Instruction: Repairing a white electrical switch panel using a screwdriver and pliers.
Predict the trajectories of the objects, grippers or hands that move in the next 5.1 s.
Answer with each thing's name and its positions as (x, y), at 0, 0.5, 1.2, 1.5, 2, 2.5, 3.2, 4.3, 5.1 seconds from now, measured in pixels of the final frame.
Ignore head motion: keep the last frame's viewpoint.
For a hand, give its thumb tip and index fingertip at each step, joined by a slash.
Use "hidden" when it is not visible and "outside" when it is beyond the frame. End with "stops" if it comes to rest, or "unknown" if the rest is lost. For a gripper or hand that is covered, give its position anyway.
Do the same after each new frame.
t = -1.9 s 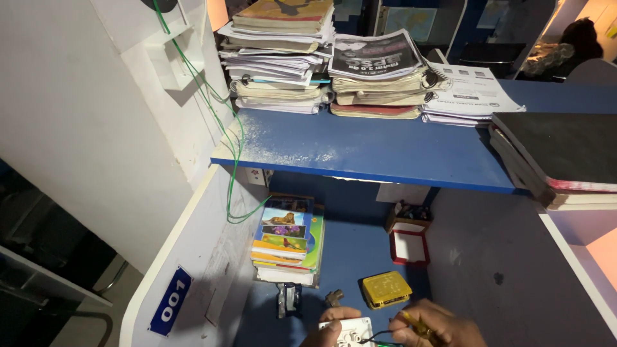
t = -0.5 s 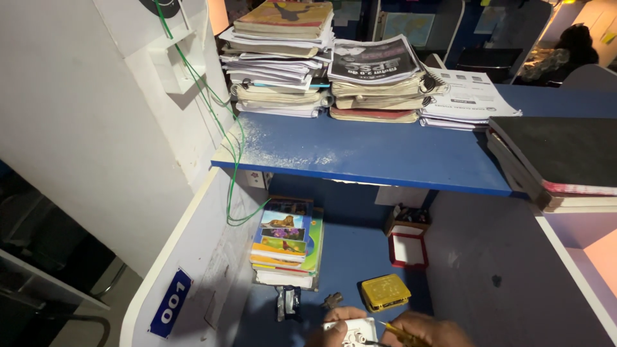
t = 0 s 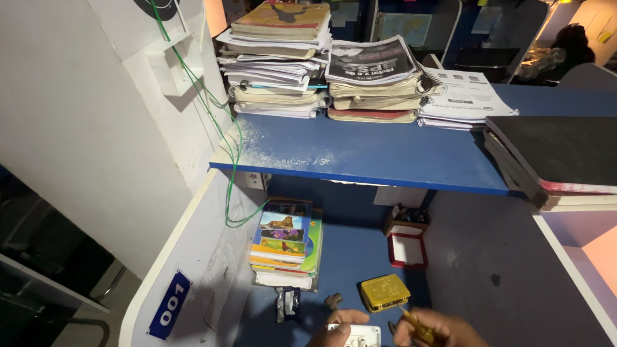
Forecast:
white electrical switch panel with wires: (358, 337) (361, 338) (360, 339) (364, 340) (354, 339) (353, 338) (363, 336) (342, 333) (340, 333)
yellow screwdriver: (418, 328) (412, 334) (419, 321) (421, 318) (433, 303) (408, 314) (388, 304) (408, 325) (422, 320)
left hand: (343, 320)/(361, 318) (349, 327)/(364, 320) (348, 323)/(369, 329) (355, 337)/(377, 330) (344, 334)/(363, 321) (351, 338)/(361, 320) (352, 327)/(363, 318) (327, 305)/(336, 306) (328, 298)/(333, 303)
right hand: (411, 338)/(399, 333) outside/(401, 346) (393, 327)/(401, 324) (397, 320)/(404, 323) (412, 307)/(410, 303) (387, 321)/(393, 320) (369, 310)/(370, 303) (385, 329)/(378, 317) (399, 318)/(402, 310)

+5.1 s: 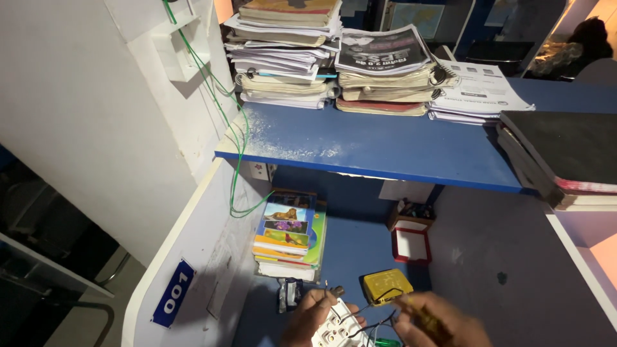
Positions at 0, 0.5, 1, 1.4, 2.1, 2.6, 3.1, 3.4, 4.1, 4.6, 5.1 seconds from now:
white electrical switch panel with wires: (340, 330) (341, 328) (343, 331) (342, 331) (344, 335) (352, 342) (353, 341) (356, 345) (360, 343) (357, 346) (347, 346)
yellow screwdriver: (424, 320) (442, 316) (430, 325) (454, 317) (453, 322) hidden hidden hidden hidden hidden hidden
left hand: (329, 295)/(334, 300) (326, 295)/(333, 298) (336, 298)/(339, 298) (329, 298)/(335, 302) (335, 303)/(338, 305) (344, 322)/(356, 326) (346, 324)/(356, 328) (348, 327)/(357, 332) (351, 332)/(360, 337) (350, 330)/(359, 336) (339, 326)/(357, 326)
right hand: (401, 317)/(404, 310) (448, 320)/(447, 306) (433, 329)/(438, 286) (463, 314)/(485, 275) (464, 315)/(484, 274) (387, 308)/(380, 293) (362, 320)/(361, 307) (362, 319)/(370, 313) (372, 324)/(365, 321) (369, 320)/(378, 324) (364, 316)/(366, 317)

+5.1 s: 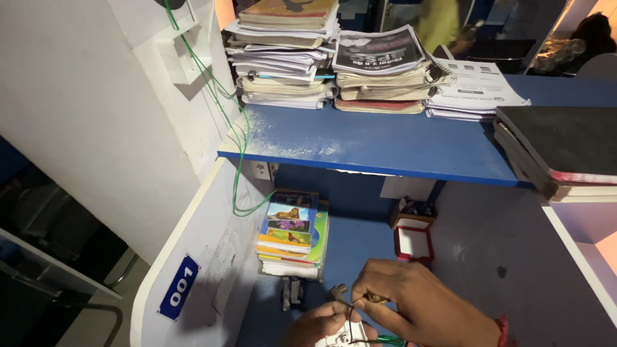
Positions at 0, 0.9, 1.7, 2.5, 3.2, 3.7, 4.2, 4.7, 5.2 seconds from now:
white electrical switch panel with wires: (345, 337) (333, 335) (326, 326) (330, 330) (334, 338) (330, 336) (337, 341) (334, 338) (331, 337)
yellow screwdriver: hidden (441, 313) hidden (444, 326) (450, 328) (441, 333) (435, 325) (434, 319) (448, 307)
left hand: (337, 319)/(356, 318) (325, 309)/(337, 308) (309, 289)/(323, 291) (321, 298)/(331, 300) (324, 306)/(340, 307) (319, 304)/(333, 304) (334, 321)/(344, 319) (331, 325)/(347, 315) (318, 301)/(346, 316)
right hand: (359, 305)/(362, 307) (418, 309)/(411, 300) outside/(417, 328) (430, 318)/(419, 317) (429, 318)/(424, 315) (419, 323)/(414, 309) (403, 315)/(409, 323) (413, 311)/(414, 312) (451, 304)/(452, 289)

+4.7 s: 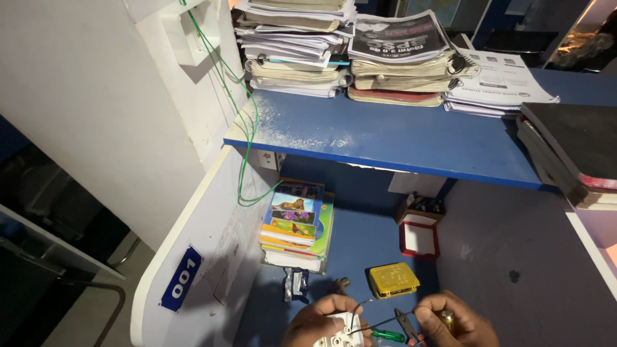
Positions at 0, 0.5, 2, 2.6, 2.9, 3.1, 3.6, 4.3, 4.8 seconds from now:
yellow screwdriver: (444, 320) (463, 311) (391, 336) (394, 330) (389, 325) (392, 323) (386, 319) (389, 323) (391, 322)
left hand: (339, 320)/(354, 311) (326, 296)/(353, 311) (344, 304)/(363, 317) (336, 302)/(362, 314) (341, 311)/(360, 314) (335, 304)/(358, 313) (336, 312)/(344, 302) (330, 300)/(357, 312) (332, 304)/(360, 316)
right hand: (423, 310)/(424, 312) (467, 308)/(469, 293) (399, 335)/(395, 301) (396, 331)/(394, 294) (400, 329)/(390, 300) (413, 304)/(399, 286) (411, 311)/(403, 287) (412, 329)/(403, 299) (412, 330)/(397, 299)

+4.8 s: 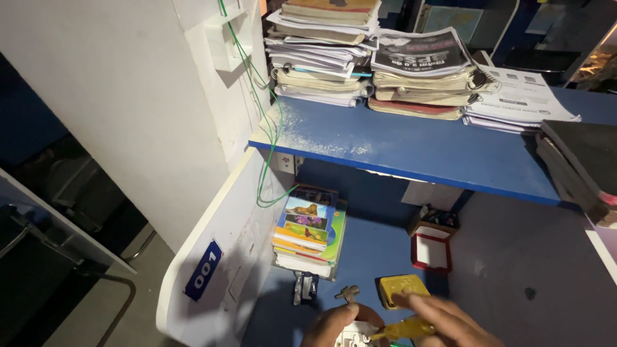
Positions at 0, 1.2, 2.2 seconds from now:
yellow screwdriver: (405, 330) (415, 336) (408, 346)
left hand: (345, 308)/(373, 322) (350, 299)/(375, 316) (342, 295)/(363, 307)
right hand: (426, 339)/(411, 307) (388, 334)/(385, 319) outside/(381, 337)

